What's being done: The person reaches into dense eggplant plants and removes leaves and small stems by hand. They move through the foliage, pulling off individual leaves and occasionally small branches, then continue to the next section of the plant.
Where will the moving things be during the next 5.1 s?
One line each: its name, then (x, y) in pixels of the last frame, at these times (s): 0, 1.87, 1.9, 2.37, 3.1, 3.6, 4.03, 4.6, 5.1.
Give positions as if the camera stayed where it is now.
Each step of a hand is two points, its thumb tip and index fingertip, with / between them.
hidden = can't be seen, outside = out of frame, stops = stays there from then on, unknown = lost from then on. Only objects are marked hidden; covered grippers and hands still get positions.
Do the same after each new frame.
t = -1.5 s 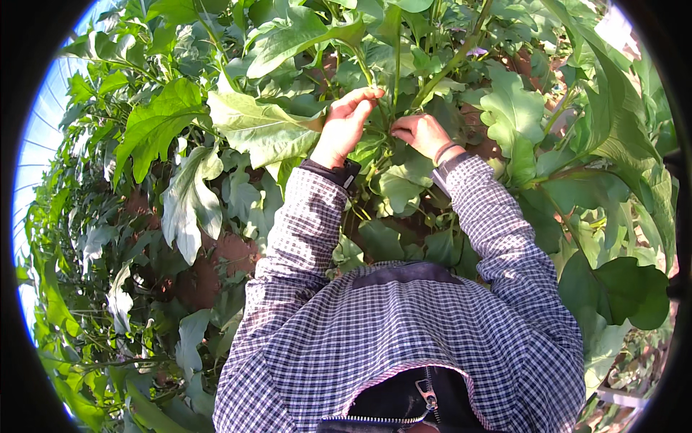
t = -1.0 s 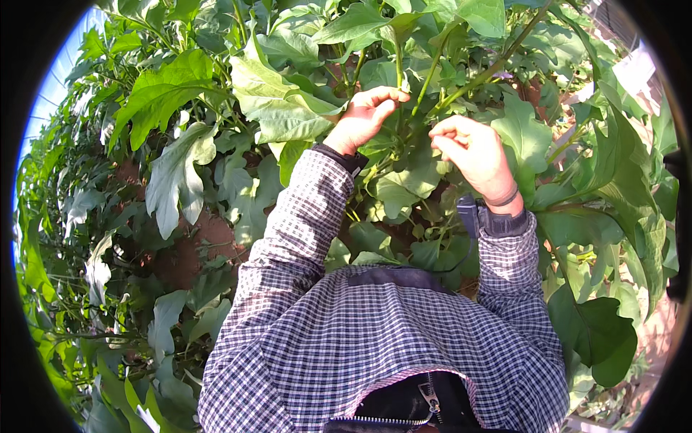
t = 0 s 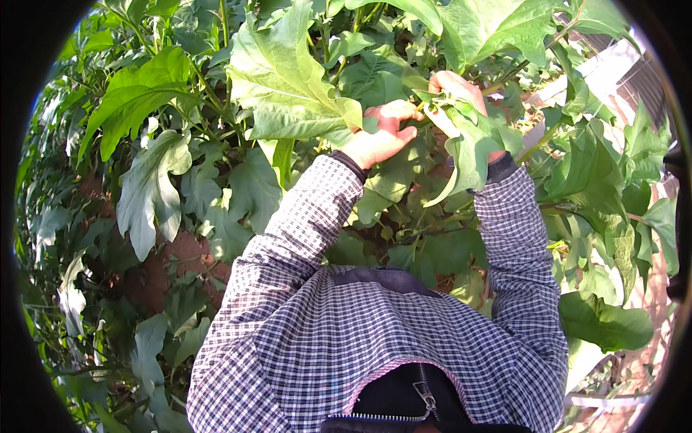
slender leafy eggplant shoot: (416, 92) (439, 80) (438, 81) (420, 80) (446, 88) (401, 61) stops
left hand: (413, 130)/(418, 118) (393, 119)/(404, 101) (393, 118)/(404, 100) (387, 117)/(398, 101) (448, 127)/(427, 91) (408, 64)/(398, 59) (410, 55)/(411, 57) (426, 41)/(441, 34) (430, 68)/(438, 43)
right hand: (432, 102)/(435, 91) (360, 177)/(361, 171) (359, 179)/(360, 174) (418, 154)/(416, 151) (495, 76)/(485, 67) (513, 75)/(513, 63) (421, 82)/(423, 87) (438, 80)/(443, 82) (419, 69)/(407, 62)

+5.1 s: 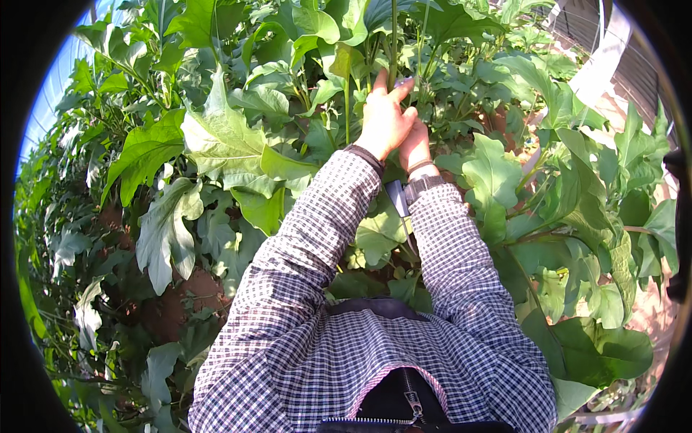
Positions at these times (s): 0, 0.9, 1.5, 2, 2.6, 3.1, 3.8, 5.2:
large lobed eggplant leaf on a long stalk: (584, 349) (584, 349) (584, 349) (584, 349) (552, 404) (471, 373) (478, 354) (456, 320)
left hand: (408, 110)/(413, 83) (396, 245)/(402, 234) (394, 162)/(388, 154) (439, 260)/(443, 262) (496, 302)/(490, 278) (475, 258)/(481, 250) (490, 267)/(489, 258) (494, 258)/(502, 250)
right hand: (402, 112)/(392, 106) (448, 185)/(446, 177) (450, 247)/(447, 241) (510, 314)/(517, 302) (518, 271)/(516, 255) (474, 254)/(468, 253) (447, 234)/(444, 245) (459, 242)/(456, 243)

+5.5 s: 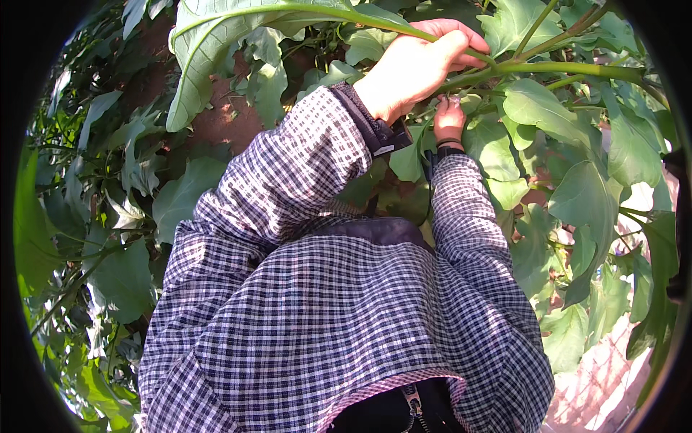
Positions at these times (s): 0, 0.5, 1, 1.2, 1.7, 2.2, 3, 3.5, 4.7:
large lobed eggplant leaf on a long stalk: (232, 27) (195, 88) (223, 11) (222, 19) (198, 50) (215, 23) hidden (88, 136) (41, 208)
left hand: (467, 38)/(486, 51) (472, 26)/(484, 40) (496, 50)/(506, 63) (501, 53)/(511, 65) (486, 38)/(497, 51) (459, 42)/(461, 43) (486, 31)/(510, 46) (528, 60)/(544, 28) (493, 69)/outside
right hand: (442, 98)/(441, 98) (453, 119)/(446, 116) (497, 95)/(480, 94) (487, 99)/(473, 101) (468, 120)/(462, 124) (406, 169)/(418, 155) (501, 147)/(507, 98) unknown

